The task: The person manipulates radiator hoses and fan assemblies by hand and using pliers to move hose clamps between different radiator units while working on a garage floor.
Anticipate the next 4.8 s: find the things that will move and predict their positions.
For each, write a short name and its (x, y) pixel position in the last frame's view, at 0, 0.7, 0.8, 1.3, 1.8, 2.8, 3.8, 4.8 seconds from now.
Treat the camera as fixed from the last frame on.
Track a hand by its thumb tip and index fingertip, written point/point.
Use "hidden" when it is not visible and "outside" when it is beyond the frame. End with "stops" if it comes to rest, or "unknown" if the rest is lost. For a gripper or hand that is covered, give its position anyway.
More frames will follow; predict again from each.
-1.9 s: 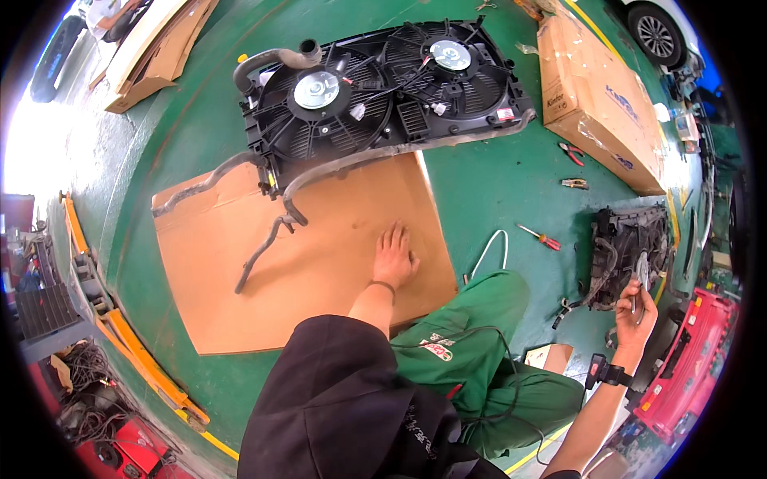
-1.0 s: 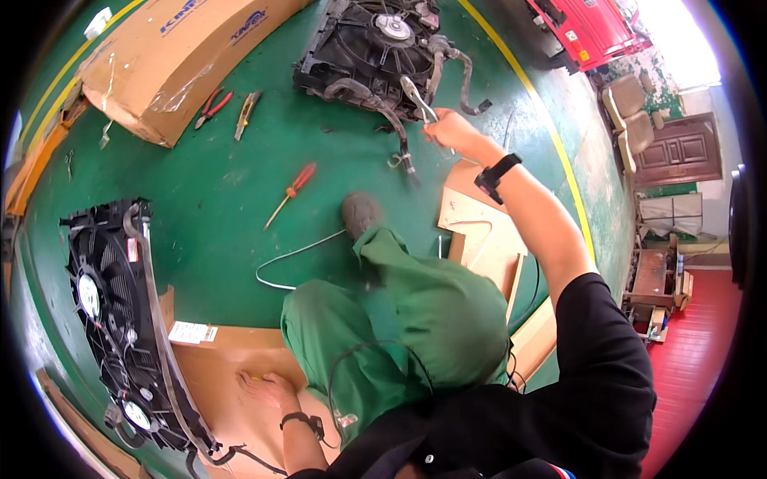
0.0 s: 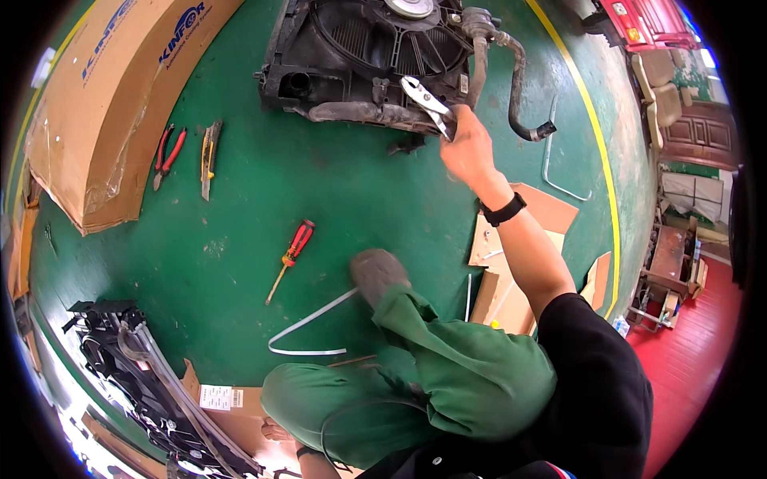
silver slip-joint pliers: (429, 105) (463, 124) (459, 117) (402, 119) (347, 127) (343, 120) (342, 123) (346, 83)
bent grey rubber radiator hose with clamps: (389, 115) (389, 115) (389, 115) (347, 180) stops
left hand: (254, 409)/(253, 418) (327, 213)/(311, 203) (378, 159)/(350, 159) (344, 164)/(362, 176) (349, 162)/(364, 173) (348, 166)/(361, 177) (365, 166)/(361, 179) (360, 172)/(358, 185)
right hand: (448, 133)/(454, 113) (461, 143)/(444, 137) (463, 143)/(443, 129) (432, 157)/(398, 135) (377, 140)/(354, 147) (348, 108)/(341, 139) (347, 133)/(347, 133) (397, 117)/(378, 76)

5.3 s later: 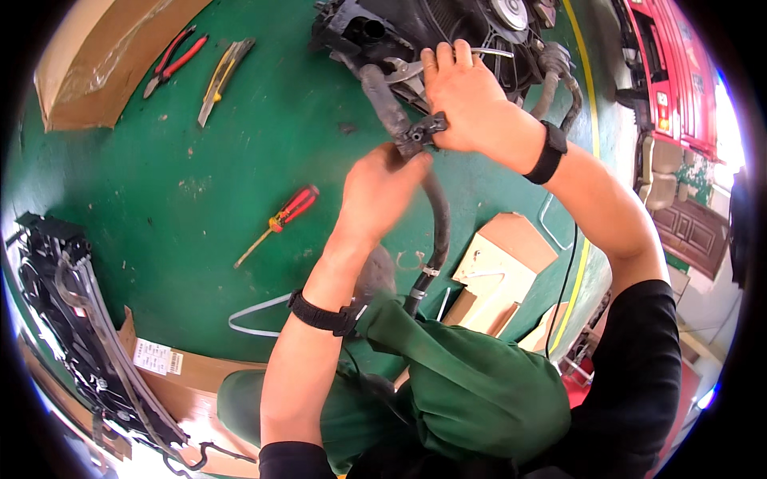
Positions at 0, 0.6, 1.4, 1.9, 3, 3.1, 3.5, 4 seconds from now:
silver slip-joint pliers: (416, 72) (393, 79) (391, 75) (393, 75) (405, 85) (400, 86) (403, 97) (415, 136)
bent grey rubber radiator hose with clamps: (413, 146) (432, 142) (436, 141) (438, 141) (439, 147) (436, 142) (418, 154) (377, 155)
left hand: (426, 155)/(417, 162) (436, 156)/(429, 148) (433, 148)/(435, 143) (433, 147)/(437, 145) (414, 150)/(429, 141) (403, 147)/(416, 136) (403, 137)/(416, 142) (384, 164)/(380, 143)
right hand: (443, 112)/(443, 64) (445, 102)/(434, 64) (456, 120)/(424, 51) (455, 117)/(436, 61) (450, 110)/(455, 78) (445, 117)/(454, 87) (422, 136)/(434, 114) (426, 160)/(416, 162)

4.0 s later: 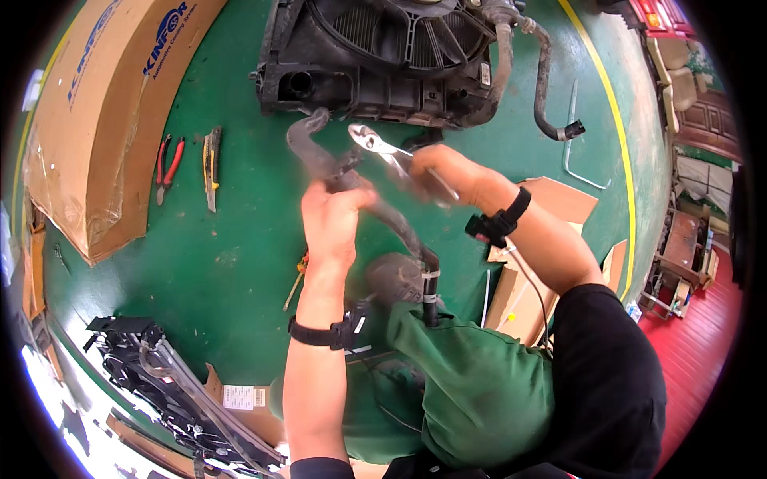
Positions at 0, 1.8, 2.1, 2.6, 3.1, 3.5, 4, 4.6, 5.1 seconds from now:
silver slip-joint pliers: (389, 153) (357, 128) (360, 126) (361, 123) (369, 126) (372, 127) (439, 171) (420, 176) (420, 176)
bent grey rubber radiator hose with clamps: (356, 189) (352, 197) (356, 195) (364, 192) (362, 194) (378, 183) (397, 161) (390, 137) (398, 116)
left hand: (364, 195)/(355, 176) (369, 207)/(358, 190) (374, 205)/(364, 190) (385, 201)/(376, 184) (379, 203)/(369, 184) (398, 192)/(383, 176) (374, 213)/(358, 191) (235, 261)/(230, 265) (246, 278)/(240, 279)
right hand: (406, 172)/(400, 175) (370, 121)/(359, 157) (370, 122)/(358, 148) (372, 121)/(363, 142) (390, 139)/(393, 153) (403, 142)/(407, 151) (449, 185)/(446, 170) (325, 115)/(354, 110) (331, 112)/(352, 118)

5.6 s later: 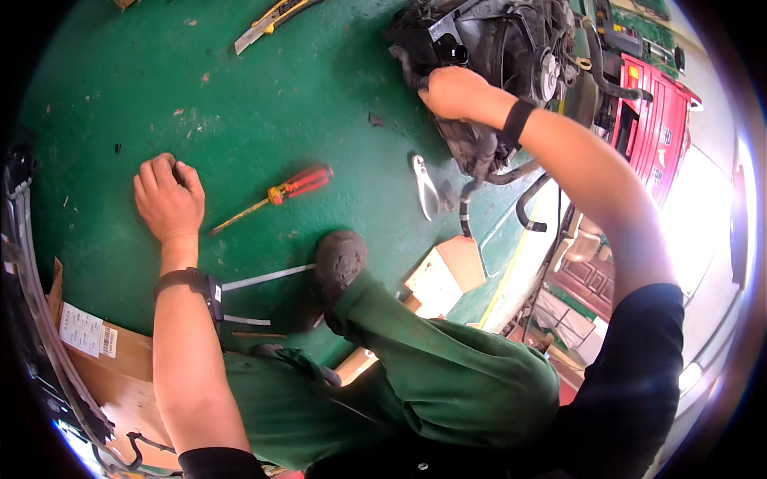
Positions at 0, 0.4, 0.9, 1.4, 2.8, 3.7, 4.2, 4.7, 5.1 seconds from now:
silver slip-joint pliers: (424, 184) (424, 184) (416, 178) (392, 142) (403, 108) (370, 112) (347, 107) (372, 109) (359, 114)
dusty black single-fan radiator assembly: (494, 62) (494, 62) (494, 62) (494, 62) (494, 62) (516, 96) (511, 100) stops
left hand: (177, 163)/(170, 159) (179, 164)/(172, 161) (172, 161)/(162, 160) (345, 144)/(318, 127) (396, 130)/(373, 111) (419, 33)/(409, 4) (415, 32)/(414, 3) (411, 31)/(411, 3) (402, 35)/(400, 5)
right hand: (430, 96)/(439, 100) (502, 104)/(484, 106) (413, 205)/(434, 181) (396, 169)/(378, 162) (422, 158)/(379, 128) (400, 160)/(347, 115) (382, 140)/(333, 90) (413, 164)/(359, 136) (388, 166)/(348, 135)

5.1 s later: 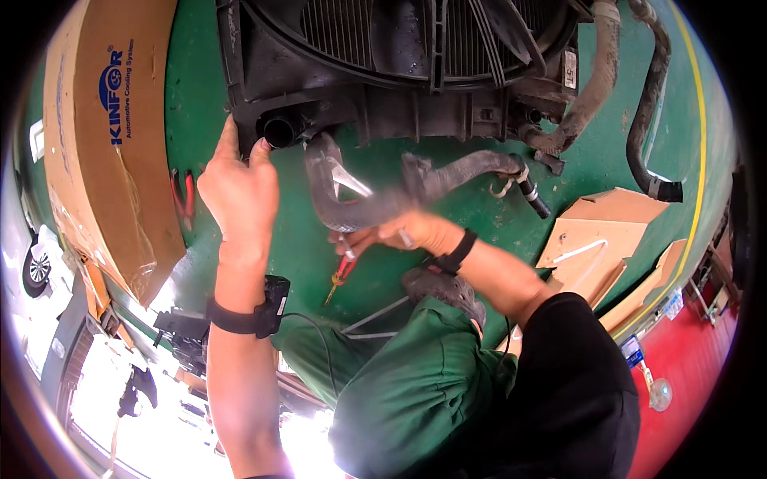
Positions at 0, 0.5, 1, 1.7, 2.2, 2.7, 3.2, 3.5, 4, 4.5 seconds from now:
silver slip-joint pliers: (344, 182) (315, 188) (358, 245) (370, 236) stops
bent grey rubber radiator hose with clamps: (407, 192) (407, 192) (407, 192) (376, 219) (370, 200) (389, 216) (384, 199) (378, 203) (381, 222) (387, 246)
dusty black single-fan radiator assembly: (405, 54) (382, 37) outside (350, 2) stops
left hand: (262, 143)/(232, 121) (241, 140)/(217, 116) (249, 126)/(224, 108) (301, 128)/(307, 145) (293, 142)/(305, 154) (312, 143)/(335, 160) (314, 145)/(326, 149) (310, 130)/(328, 133) (300, 143)/(314, 141) (303, 139)/(324, 158)
right hand: (381, 232)/(337, 224) (333, 247)/(291, 223) (387, 289)/(397, 268) (304, 62)/(289, 17) (307, 69)/(298, 22) (316, 74)/(302, 25) (314, 78)/(300, 31) (315, 75)/(304, 27) (314, 77)/(302, 28) (318, 70)/(301, 25)

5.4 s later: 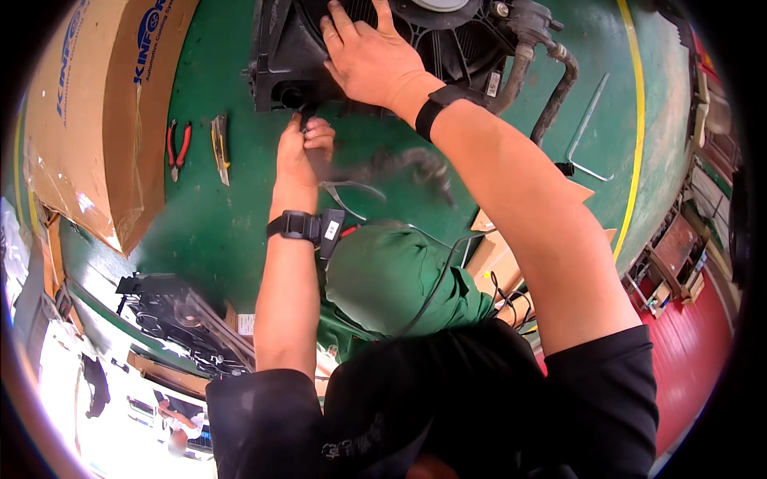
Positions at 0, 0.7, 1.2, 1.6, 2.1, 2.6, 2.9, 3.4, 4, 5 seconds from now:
silver slip-joint pliers: (345, 192) (345, 192) (345, 192) (345, 192) (337, 174) (236, 364) outside outside outside outside
bent grey rubber radiator hose with clamps: (374, 168) (320, 191) (268, 253) (275, 293) (267, 326) (268, 359) (287, 455) outside outside outside
left hand: (295, 115)/(307, 125) (226, 187)/(237, 192) (203, 280)/(206, 285) (219, 313)/(226, 323) (219, 332)/(227, 333) (250, 360)/(248, 368) (275, 431)/(277, 449) outside outside outside
right hand: (334, 61)/(331, 24) (331, 49)/(327, 8) (339, 32)/outside (327, 172)/(334, 138) (343, 161)/(319, 142) (243, 329)/(239, 323) (321, 464)/(276, 455) outside outside outside

